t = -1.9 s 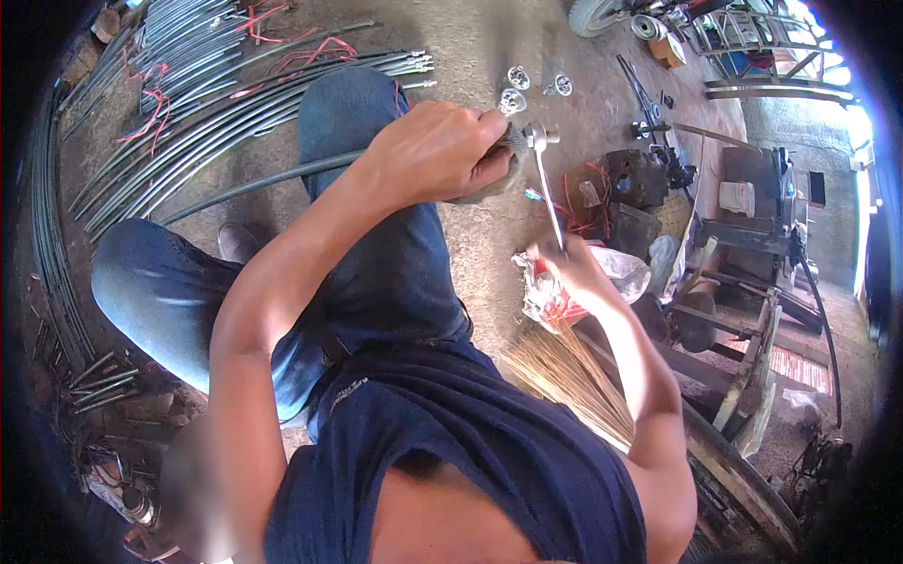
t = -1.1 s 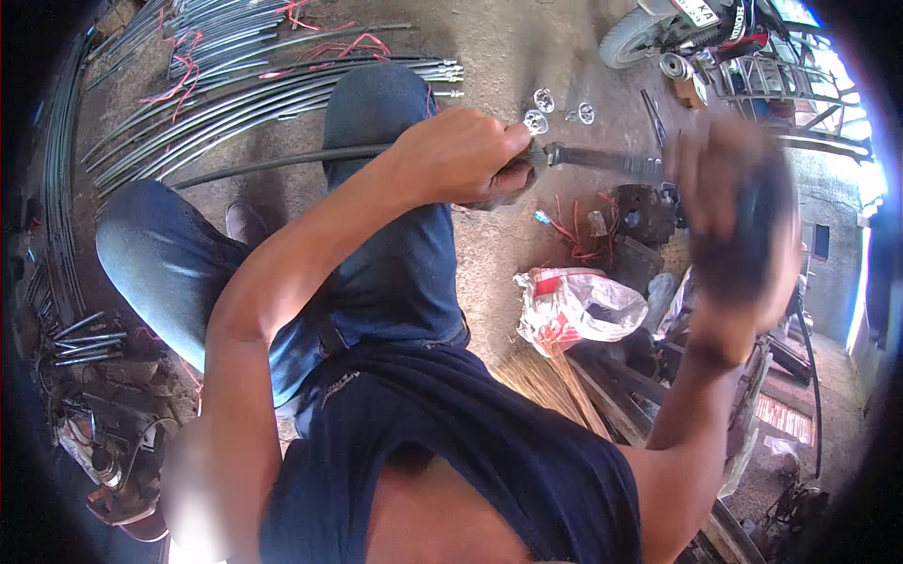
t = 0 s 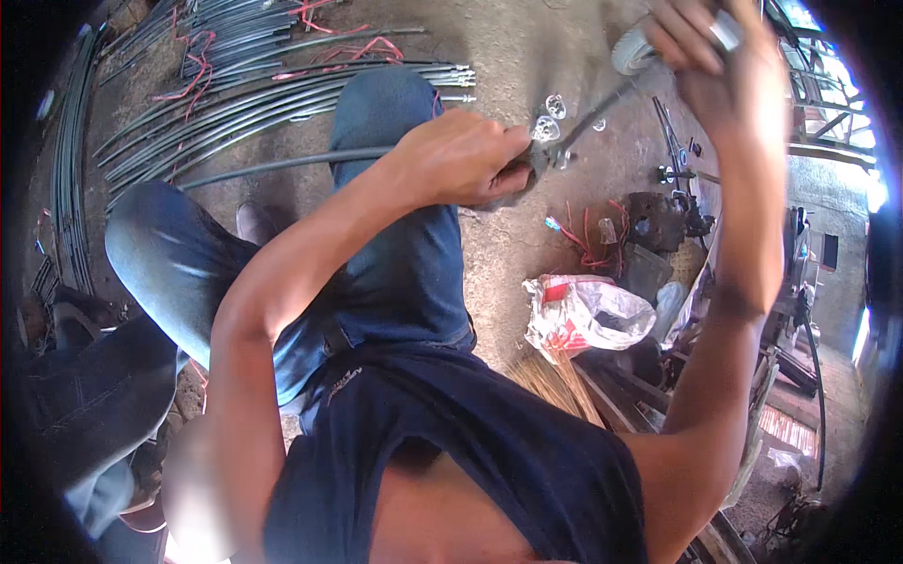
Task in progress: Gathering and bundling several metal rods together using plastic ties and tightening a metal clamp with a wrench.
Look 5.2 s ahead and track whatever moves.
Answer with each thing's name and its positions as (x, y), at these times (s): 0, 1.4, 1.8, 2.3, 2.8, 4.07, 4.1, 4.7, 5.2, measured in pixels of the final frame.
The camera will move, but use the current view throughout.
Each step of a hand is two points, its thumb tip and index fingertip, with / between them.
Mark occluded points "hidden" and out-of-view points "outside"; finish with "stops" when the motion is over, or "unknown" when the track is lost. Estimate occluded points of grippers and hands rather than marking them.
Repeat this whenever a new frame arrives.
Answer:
steel wrench: (610, 102) (553, 241) (551, 244) (567, 279) (562, 289) (565, 292) (564, 290) (540, 168) (539, 195)
long metal rod with threaded end: (332, 157) (325, 175) (320, 179) (335, 187) (334, 192) (331, 180) (332, 178) (339, 174) (345, 182)
gray cloth glove with red cuff: (516, 180) (514, 170) (494, 148) (514, 171) (505, 195) (492, 176) (492, 176) (495, 171) (498, 184)
metal hex nut die: (556, 155) (543, 155) (538, 157) (546, 173) (533, 182) (522, 168) (524, 168) (529, 166) (525, 184)
left hand: (509, 172)/(490, 151) (505, 174)/(500, 142) (472, 183)/(496, 145) (503, 200)/(520, 158) (500, 210)/(501, 167) (507, 185)/(483, 167) (505, 183)/(481, 167) (495, 184)/(482, 166) (495, 194)/(484, 172)
right hand: outside (560, 164)/(536, 143) (546, 161)/(530, 149) (565, 172)/(535, 172) (547, 174)/(532, 193) (525, 166)/(527, 167) (524, 166)/(530, 160) (501, 168)/(539, 116) (511, 218)/(511, 199)

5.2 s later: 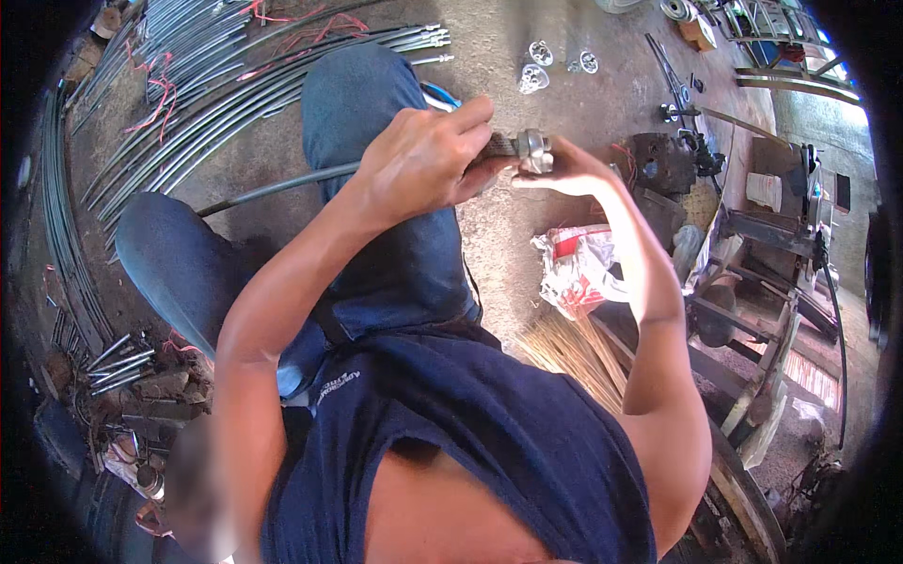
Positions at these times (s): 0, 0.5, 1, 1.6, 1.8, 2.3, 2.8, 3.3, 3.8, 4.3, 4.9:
steel wrench: (545, 158) (562, 73) (614, 237) (546, 84) (565, 59) (575, 216) (581, 52) (574, 205) (592, 67) (582, 209) (616, 88)
long metal rod with threaded end: (322, 175) (314, 173) (337, 163) (317, 172) (313, 173) (317, 168) (314, 176) (323, 168) (318, 177) (328, 169) (331, 172)
gray cloth glove with red cuff: (491, 155) (490, 148) (525, 157) (492, 149) (494, 147) (504, 146) (497, 153) (516, 153) (497, 157) (521, 160) (510, 161)
metal hex nut die: (528, 147) (525, 142) (554, 151) (543, 138) (531, 136) (554, 131) (540, 139) (570, 139) (544, 145) (579, 148) (549, 161)
left hand: (490, 167)/(473, 144) (505, 161)/(472, 145) (501, 157)/(468, 139) (504, 162)/(476, 142) (496, 158)/(468, 139) (516, 158)/(486, 138) (511, 165)/(491, 144) (527, 166)/(502, 143) (516, 172)/(500, 150) (518, 173)/(498, 152) (524, 175)/(500, 152)
right hand: (515, 185)/(515, 164) (584, 11)/outside (643, 333)/(646, 303) (530, 39)/(541, 32) outside (568, 297)/(568, 306) outside (542, 278)/(542, 287) (665, 16)/outside (559, 280)/(561, 272) (672, 27)/outside

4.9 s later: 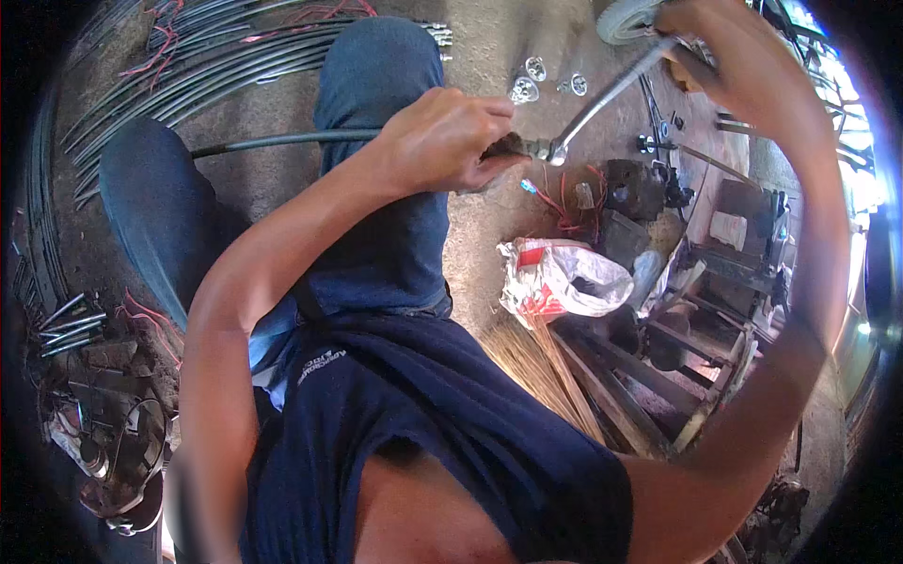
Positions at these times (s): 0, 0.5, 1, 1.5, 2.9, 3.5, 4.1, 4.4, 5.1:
steel wrench: (614, 93) (568, 232) (547, 94) (621, 233) (543, 188) (620, 150) (512, 194) (536, 186) (550, 168)
long metal rod with threaded end: (325, 135) (331, 136) (316, 139) (349, 135) (324, 142) stops
gray cloth glove with red cuff: (501, 149) (505, 152) (489, 146) (519, 158) (499, 160) stops
metal hex nut die: (543, 149) (551, 154) (526, 144) (562, 162) (540, 161) (537, 156) (525, 159) (527, 164) (532, 161)
left hand: (513, 163)/(492, 140) (513, 163)/(493, 141) (496, 160)/(479, 139) (502, 158)/(474, 135) (508, 169)/(487, 148) (505, 167)/(483, 149) (504, 169)/(489, 146) stops
right hand: (672, 49)/(675, 26) (569, 313)/(570, 303) (552, 53)/(558, 46) (657, 295)/(663, 275) (522, 208)/(521, 200) (698, 149)/(696, 122) (496, 217)/(496, 200) (509, 176)/(508, 165) (537, 162)/(534, 153)

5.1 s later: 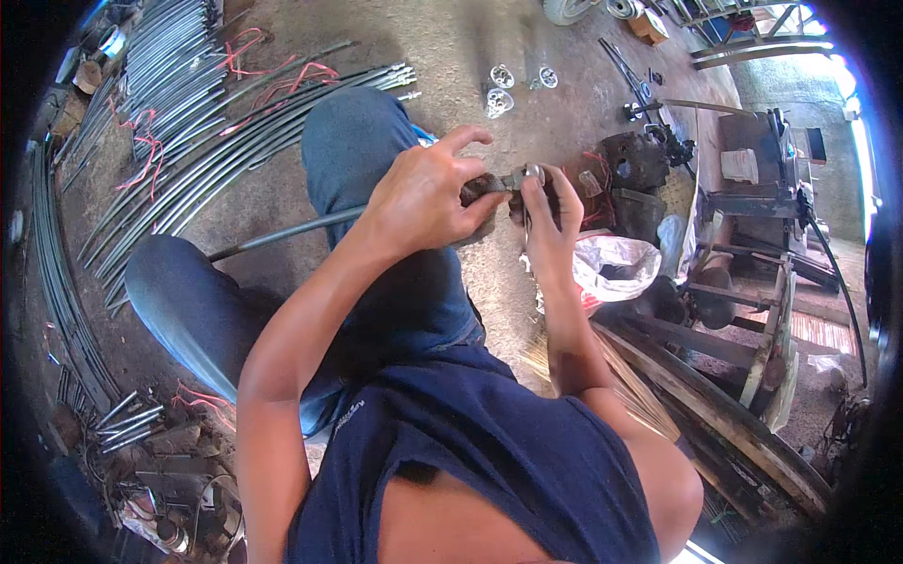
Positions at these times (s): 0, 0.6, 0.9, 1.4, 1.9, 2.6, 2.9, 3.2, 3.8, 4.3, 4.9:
steel wrench: (538, 180) (577, 178) (579, 187) (566, 169) (533, 161) (561, 190) (558, 195) (556, 196) (568, 203) stops
long metal rod with threaded end: (322, 221) (321, 223) (321, 223) (319, 224) (336, 229) (275, 241) (271, 242) (274, 241) (274, 240) (298, 234) (359, 217)
gray cloth glove with red cuff: (477, 192) (476, 192) (474, 193) (472, 206) (473, 211) (460, 199) stops
metal hex nut die: (519, 179) (523, 180) (523, 182) (510, 180) (497, 167) (515, 187) (521, 185) (522, 184) (531, 184) stops
left hand: (493, 198)/(479, 180) (498, 201)/(478, 184) (495, 202)/(477, 185) (486, 195)/(482, 170) (486, 197)/(480, 173) (324, 59)/(434, 53) unknown
right hand: (523, 179)/(519, 170) (550, 165)/(539, 175) (545, 172)/(528, 169) (507, 175)/(511, 180) (498, 173)/(501, 170) (508, 186)/(504, 178) (510, 196)/(511, 178) (507, 196)/(511, 179) (505, 198)/(510, 177) (512, 196)/(512, 181) (515, 182)/(514, 179)

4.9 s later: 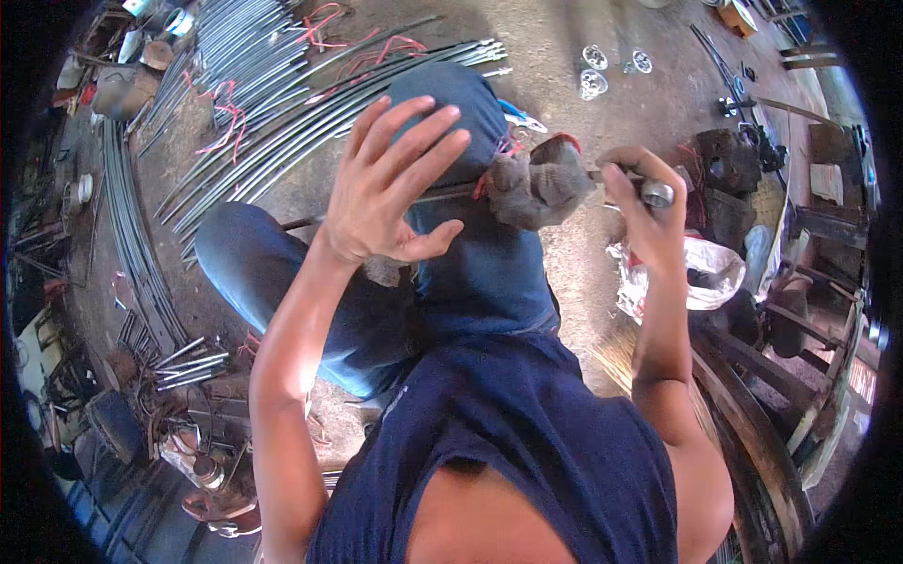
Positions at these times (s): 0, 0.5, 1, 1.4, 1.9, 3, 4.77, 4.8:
steel wrench: (656, 195) (644, 197) (663, 203) (663, 190) (675, 204) (689, 205) (675, 197) (675, 199)
long metal rod with threaded end: (437, 193) (416, 197) (360, 212) (407, 200) stops
gray cloth glove with red cuff: (539, 183) (539, 183) (539, 183) (557, 174) stops
left hand: (458, 213)/(462, 126) (398, 214)/(382, 147) (530, 216)/(530, 145) (560, 202)/(561, 164) stops
right hand: (601, 169)/(600, 166) (603, 168)/(602, 164) (593, 184)/(597, 169) (601, 188)/(604, 168) (603, 189)/(611, 175) (612, 190)/(620, 175) (602, 191)/(613, 170) (604, 191)/(616, 168)

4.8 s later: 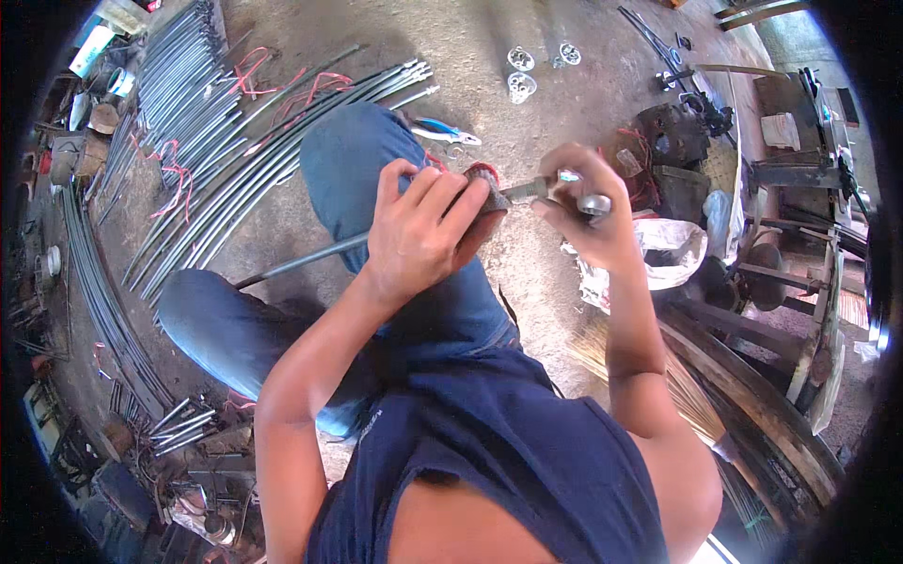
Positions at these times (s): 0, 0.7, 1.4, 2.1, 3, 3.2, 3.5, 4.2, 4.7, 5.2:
steel wrench: (594, 204) (591, 197) (602, 217) (455, 171) (536, 81) (534, 116) (534, 116) (534, 116) (534, 116) hidden
long metal rod with threaded end: (341, 247) (341, 247) (340, 247) outside outside outside (253, 137) (319, 116) (242, 183) (250, 189)
gray cloth glove with red cuff: (485, 197) (486, 197) (479, 206) (370, 44) (355, 19) (362, 17) (393, 57) (247, 190) (289, 292) (289, 292)
metal hex nut die: (547, 185) (548, 185) (548, 190) (442, 178) (530, 85) (546, 86) (563, 53) (531, 6) outside (513, 46)
left hand: (488, 217)/(481, 187) (487, 218)/(482, 187) (483, 220)/(477, 190) (349, 26)/(320, 5) (342, 10)/outside (361, 7)/outside (396, 52)/(377, 22) (262, 183)/(245, 180) (184, 277)/(187, 251) (191, 243)/(196, 237)
right hand: (531, 203)/(540, 176) (538, 201)/(534, 176) (536, 205)/(538, 180) (439, 184)/(446, 174) (520, 84)/(533, 81) (532, 82)/(545, 84) (518, 36)/(500, 28) (479, 2)/(475, 7) outside (477, 49)/(479, 54)

